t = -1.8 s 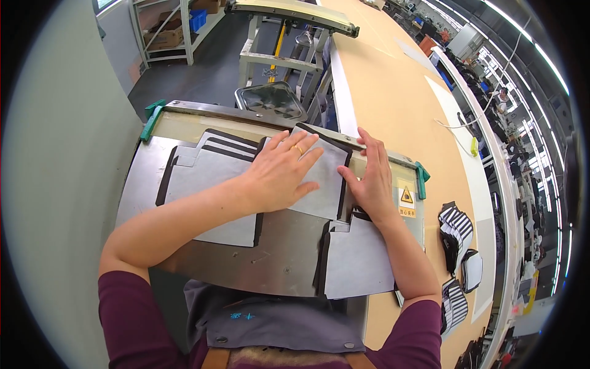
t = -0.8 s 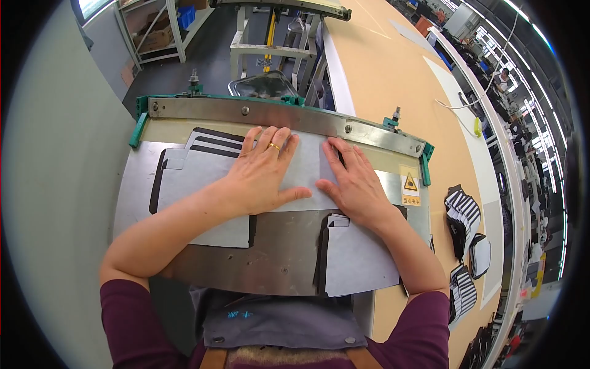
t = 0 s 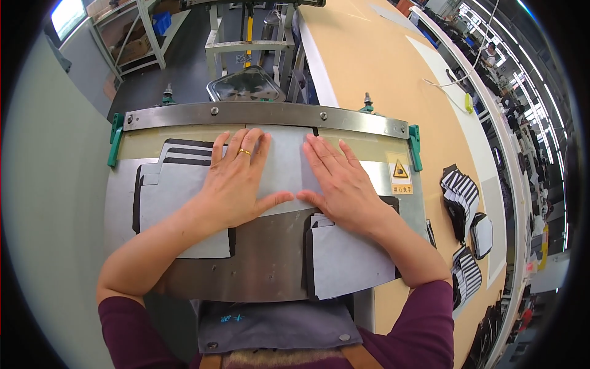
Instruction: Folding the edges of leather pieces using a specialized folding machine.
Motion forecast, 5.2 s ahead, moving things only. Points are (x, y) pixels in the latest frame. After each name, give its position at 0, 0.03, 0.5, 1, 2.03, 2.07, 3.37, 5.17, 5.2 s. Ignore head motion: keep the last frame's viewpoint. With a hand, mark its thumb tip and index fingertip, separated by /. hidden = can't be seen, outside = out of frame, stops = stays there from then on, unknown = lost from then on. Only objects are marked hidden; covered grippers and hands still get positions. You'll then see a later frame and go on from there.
black leather piece with pale grey backing: (277, 170) (276, 171) (272, 172) (281, 172) (349, 253) stops
black leather piece with pale grey backing: (186, 205) (186, 205) (186, 205) (186, 205) (187, 209) (186, 209) (280, 170) (282, 177) (281, 177)
left hand: (287, 198)/(263, 136) (287, 197)/(263, 136) (255, 163)/(238, 144) (258, 153)/(242, 144) (196, 171)/(197, 156) (196, 172)/(196, 159) (264, 154)/(261, 126) (264, 155)/(255, 141) (269, 155)/(261, 141)
right hand: (298, 192)/(309, 143) (298, 192)/(309, 143) (297, 195)/(308, 143) (296, 159)/(315, 99) (359, 219)/(360, 175) (356, 210)/(357, 171) (308, 140)/(313, 114) (306, 161)/(316, 113) (313, 147)/(321, 111)

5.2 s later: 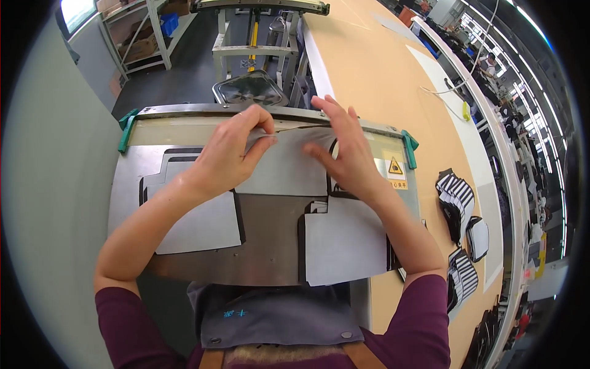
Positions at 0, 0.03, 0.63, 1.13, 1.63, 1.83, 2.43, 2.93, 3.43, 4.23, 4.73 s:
black leather piece with pale grey backing: (284, 163) (283, 162) (343, 241) (346, 241) (346, 241) (346, 241) (346, 241) (346, 241) (346, 241) hidden hidden
black leather piece with pale grey backing: (195, 212) (195, 212) (191, 212) (194, 210) (237, 177) (280, 167) (273, 161) (273, 162) (274, 162) (346, 236) (350, 240)
black leather piece with pale grey backing: hidden hidden hidden hidden (182, 209) (182, 209) (182, 209) (182, 209) (182, 209) (183, 205) (247, 167)
left hand: (267, 145)/(259, 132) (272, 144)/(265, 131) (209, 170)/(208, 154) (200, 184)/(199, 155) (187, 191)/(182, 148) (233, 167)/(231, 136) (277, 175)/(270, 127) (274, 175)/(264, 134) (254, 137)/(248, 129) (257, 217)/(249, 179) (293, 177)/(280, 132)
right hand: (306, 153)/(316, 109) (312, 139)/(320, 107) (344, 226)/(338, 186) (213, 188)/(220, 158) (244, 141)/(246, 90) (305, 141)/(311, 101) (297, 166)/(303, 130) (296, 168)/(305, 131) (289, 149)/(298, 110) (372, 208)/(370, 177) (288, 158)/(287, 125)

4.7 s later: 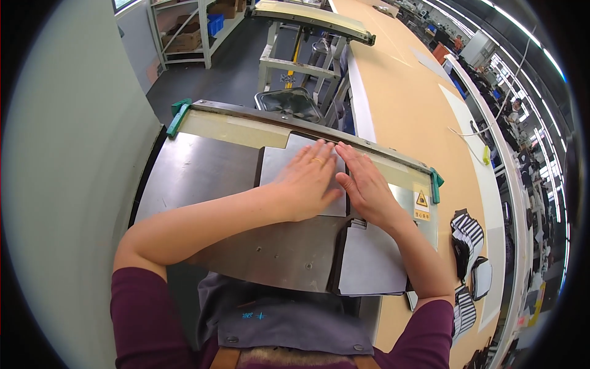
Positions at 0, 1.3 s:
left hand: (337, 194)/(331, 152) (293, 159)/(284, 144)

